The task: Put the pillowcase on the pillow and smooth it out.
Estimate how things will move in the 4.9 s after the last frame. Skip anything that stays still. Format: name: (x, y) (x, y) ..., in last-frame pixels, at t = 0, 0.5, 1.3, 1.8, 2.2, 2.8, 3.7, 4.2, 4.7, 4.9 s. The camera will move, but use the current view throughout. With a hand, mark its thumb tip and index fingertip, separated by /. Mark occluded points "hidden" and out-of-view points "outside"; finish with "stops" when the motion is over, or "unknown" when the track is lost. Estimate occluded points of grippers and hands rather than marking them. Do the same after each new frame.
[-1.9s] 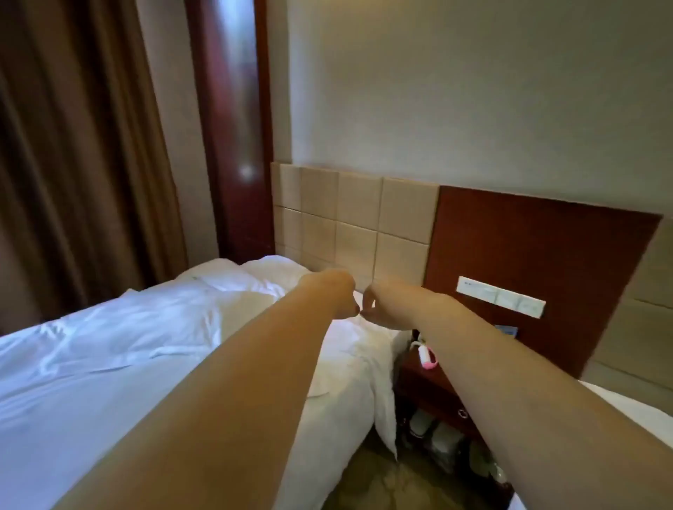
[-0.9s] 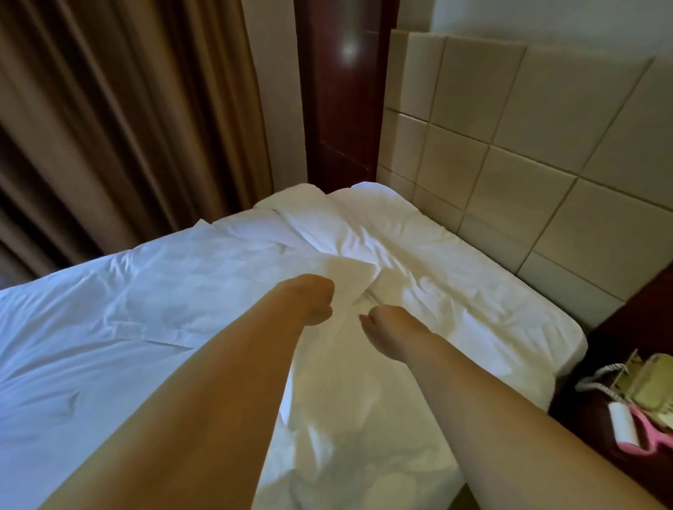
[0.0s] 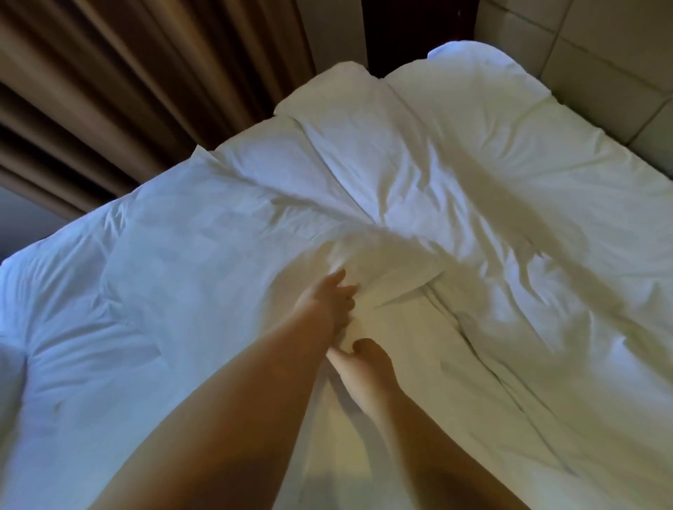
white pillow: (242, 268) (224, 276) (499, 58) outside outside outside outside outside outside outside
right hand: (328, 337)/(344, 358) (251, 372)/(261, 366) unknown

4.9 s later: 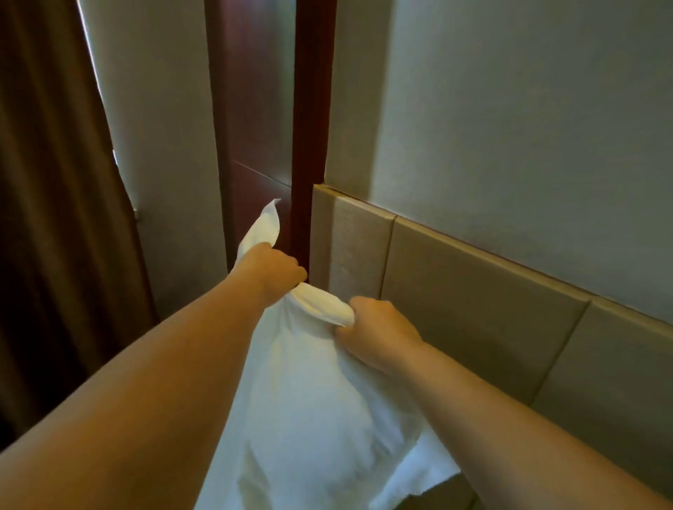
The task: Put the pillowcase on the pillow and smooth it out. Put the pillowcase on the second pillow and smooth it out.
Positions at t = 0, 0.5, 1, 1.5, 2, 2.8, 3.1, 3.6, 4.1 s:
white pillow: (316, 421) (363, 381) (384, 383) (379, 402) (391, 396) (369, 453) stops
left hand: (277, 303)/(293, 280) (318, 273)/(325, 261) (341, 272)/(347, 263) (396, 317)/(403, 296) (427, 332)/(416, 315) unknown
right hand: (338, 323)/(344, 325) (404, 298)/(417, 308) (445, 316)/(441, 312) (461, 355)/(468, 358) (495, 339)/(481, 337) unknown

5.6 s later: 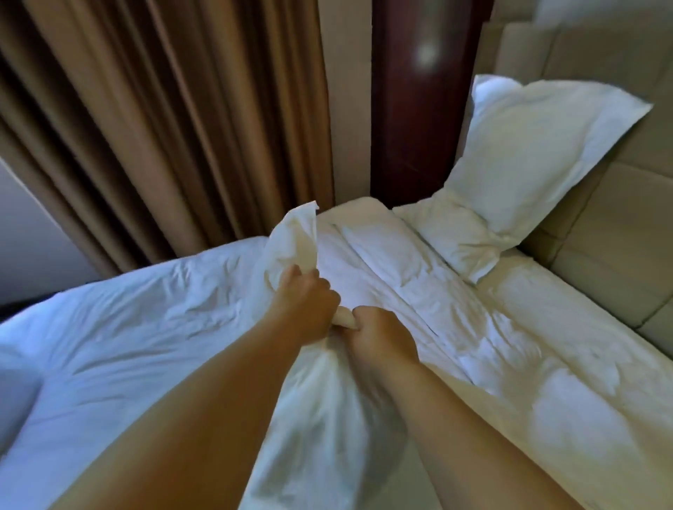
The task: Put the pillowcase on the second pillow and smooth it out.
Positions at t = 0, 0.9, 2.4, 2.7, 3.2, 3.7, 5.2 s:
white pillow: (326, 410) (639, 441) outside outside outside outside (644, 240)
left hand: (331, 305)/(323, 305) outside outside outside outside outside (491, 260)/(487, 261)

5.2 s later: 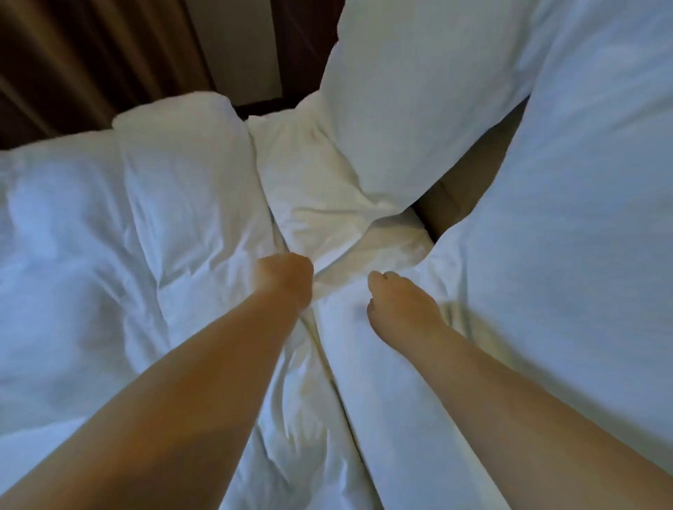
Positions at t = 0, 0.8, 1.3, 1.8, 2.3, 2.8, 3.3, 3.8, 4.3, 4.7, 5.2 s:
white pillow: (547, 305) (446, 346) (484, 343) (509, 341) (509, 341) (475, 365) (562, 373) (562, 373) (617, 389) (623, 396) outside
left hand: (293, 279)/(295, 274) (264, 284)/(265, 284) (289, 301)/(288, 306) (326, 391)/(325, 383) outside outside outside outside outside outside outside
right hand: (384, 297)/(381, 295) (298, 266)/(296, 268) (313, 291)/(311, 298) (364, 379)/(358, 372) outside outside outside unknown

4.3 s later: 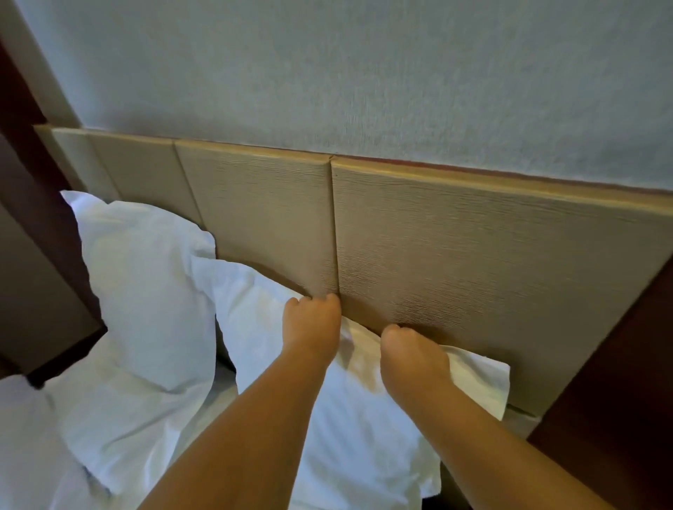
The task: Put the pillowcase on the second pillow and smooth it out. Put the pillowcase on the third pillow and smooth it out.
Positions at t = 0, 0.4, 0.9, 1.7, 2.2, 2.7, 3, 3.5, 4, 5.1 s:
white pillow: (352, 421) (352, 424) (340, 423) (335, 508) (335, 508) hidden hidden hidden hidden hidden
left hand: (330, 317)/(331, 304) (314, 331)/(318, 314) (316, 311)/(315, 300) (399, 455)/(419, 412) unknown
right hand: (397, 355)/(389, 340) (387, 355)/(381, 347) (395, 343)/(393, 321) (483, 466)/(492, 468) unknown

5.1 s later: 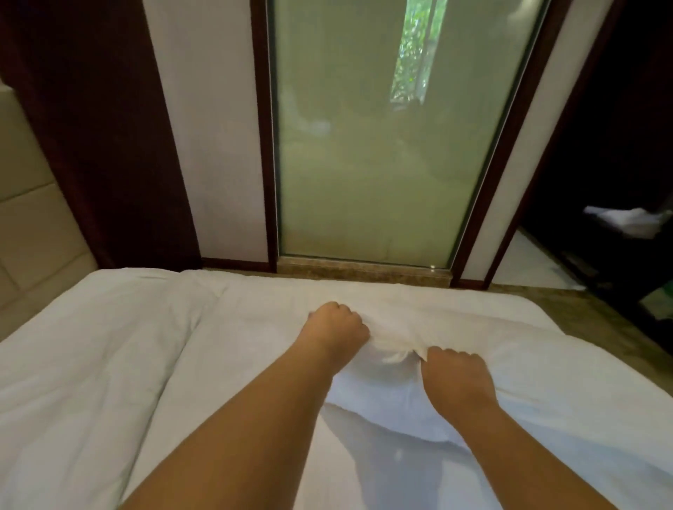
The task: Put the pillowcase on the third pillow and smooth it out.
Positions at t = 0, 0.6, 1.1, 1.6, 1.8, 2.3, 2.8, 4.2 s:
white pillow: (505, 384) outside outside outside outside outside outside outside
left hand: (334, 339)/(348, 328) outside outside outside outside outside outside unknown
right hand: (436, 369)/(432, 364) outside outside outside outside outside outside unknown

